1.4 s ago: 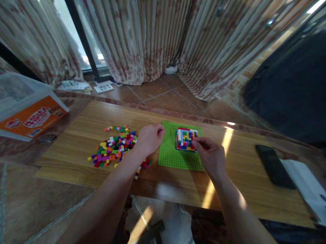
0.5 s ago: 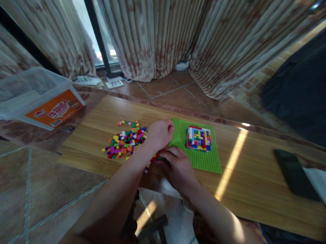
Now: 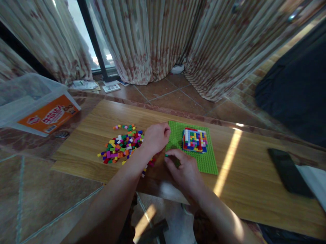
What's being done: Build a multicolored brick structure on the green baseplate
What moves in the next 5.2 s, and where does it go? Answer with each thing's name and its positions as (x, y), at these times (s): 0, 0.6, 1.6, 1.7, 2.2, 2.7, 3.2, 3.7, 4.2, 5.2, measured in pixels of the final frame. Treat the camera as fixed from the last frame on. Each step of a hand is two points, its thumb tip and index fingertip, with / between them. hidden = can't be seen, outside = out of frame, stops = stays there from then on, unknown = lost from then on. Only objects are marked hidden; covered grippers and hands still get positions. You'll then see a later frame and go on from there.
small green brick: (167, 155) (200, 142) hidden hidden hidden hidden hidden hidden hidden hidden
left hand: (168, 131)/(170, 134) (168, 131)/(170, 135) (168, 132)/(170, 136) (168, 132)/(170, 136) (168, 132)/(169, 136) (168, 132)/(169, 136) (168, 131)/(169, 134) (158, 121)/(161, 123) (158, 121)/(160, 124) (160, 123)/(161, 127)
right hand: (167, 158)/(163, 156) (205, 146)/(199, 143) (201, 146)/(195, 147) (200, 146)/(195, 147) (202, 143)/(200, 144) (200, 143)/(200, 144) (202, 143)/(200, 144) (169, 152)/(165, 149) (162, 149)/(157, 144) (187, 144)/(183, 140)

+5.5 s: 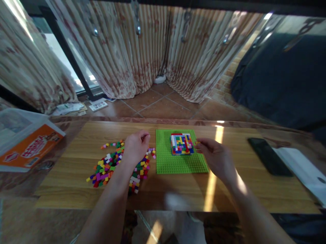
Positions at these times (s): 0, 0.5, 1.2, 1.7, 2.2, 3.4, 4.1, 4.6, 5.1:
left hand: (148, 136)/(150, 139) (149, 136)/(151, 138) (149, 136)/(150, 138) (150, 136)/(152, 139) (147, 140)/(152, 139) (169, 146)/(171, 146) (176, 149)/(180, 144) (171, 149)/(174, 145) (171, 150)/(174, 147)
right hand: (198, 144)/(195, 141) (192, 147)/(190, 147) (190, 149)/(191, 148) (189, 149)/(192, 148) (193, 146)/(194, 144) (189, 146)/(189, 143) (195, 147)/(192, 144) (194, 149)/(194, 148) (193, 150)/(193, 149)

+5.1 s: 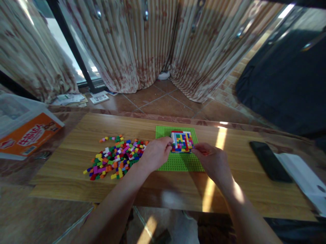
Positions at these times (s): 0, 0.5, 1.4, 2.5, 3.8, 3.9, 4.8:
small dark brick: hidden hidden hidden hidden (145, 149) (159, 146) (191, 144)
pile of multicolored bricks: (117, 158) (117, 158) (124, 161) (122, 172) (121, 163) stops
left hand: (170, 148)/(174, 145) (171, 148)/(174, 144) (111, 131)/(114, 132) (138, 143)/(143, 145) (140, 135)/(144, 132) (147, 135)/(150, 133) (174, 141)/(177, 140)
right hand: (194, 149)/(193, 149) (192, 149)/(191, 149) (157, 154)/(154, 147) (144, 154)/(139, 149) (147, 151)/(142, 149) (161, 149)/(155, 142) (194, 148)/(190, 147)

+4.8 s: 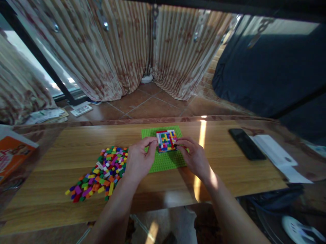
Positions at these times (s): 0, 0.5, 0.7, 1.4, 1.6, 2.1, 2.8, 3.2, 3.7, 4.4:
green rectangular brick: hidden hidden hidden hidden hidden hidden hidden hidden (126, 169) (136, 152)
left hand: (157, 143)/(160, 141) (158, 143)/(163, 143) (157, 144)/(162, 142) (157, 144)/(162, 143) (158, 144)/(161, 144) (146, 140)/(150, 138) (104, 129)/(108, 128) (98, 130)/(102, 130) (102, 133)/(104, 133) (137, 146)/(140, 148)
right hand: (179, 146)/(175, 145) (178, 145)/(174, 145) (179, 145)/(174, 145) (176, 147)/(177, 144) (175, 147)/(176, 144) (177, 145)/(178, 144) (136, 173)/(131, 172) (125, 169)/(121, 162) (126, 172)/(124, 169) (137, 157)/(138, 148)

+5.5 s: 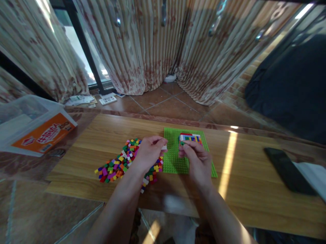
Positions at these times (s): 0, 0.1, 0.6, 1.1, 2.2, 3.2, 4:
green rectangular brick: (182, 143) (186, 143) (201, 144) (192, 150) hidden hidden hidden
small white brick: (164, 147) (165, 147) hidden hidden (166, 146) (163, 157) (163, 149)
left hand: (168, 140)/(170, 145) (170, 140)/(170, 146) (164, 138)/(164, 147) (164, 135)/(166, 143) (168, 136)/(170, 142) (167, 157)/(172, 147) (165, 148)/(166, 140)
right hand: (185, 145)/(183, 143) (189, 145)/(189, 142) (204, 147)/(200, 142) (195, 152)/(191, 152) (205, 146)/(201, 144) (167, 154)/(161, 152) (192, 151)/(187, 150)

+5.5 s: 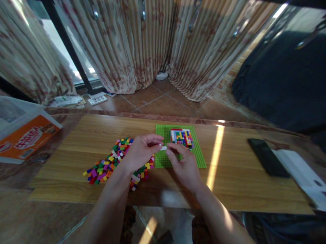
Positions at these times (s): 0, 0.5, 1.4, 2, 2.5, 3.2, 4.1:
small white brick: (164, 148) (163, 151) (164, 149) (177, 145) (176, 145) (176, 144) hidden
left hand: (164, 148)/(165, 141) (165, 150)/(165, 144) (166, 151)/(167, 142) (166, 152)/(170, 148) (169, 155)/(173, 148) (170, 148)/(174, 142) (172, 147)/(176, 136)
right hand: (168, 151)/(166, 146) (166, 151)/(164, 152) (167, 152)/(160, 149) (180, 146)/(178, 146) (177, 146)/(175, 146) (181, 145)/(178, 145) (186, 143)/(182, 142)

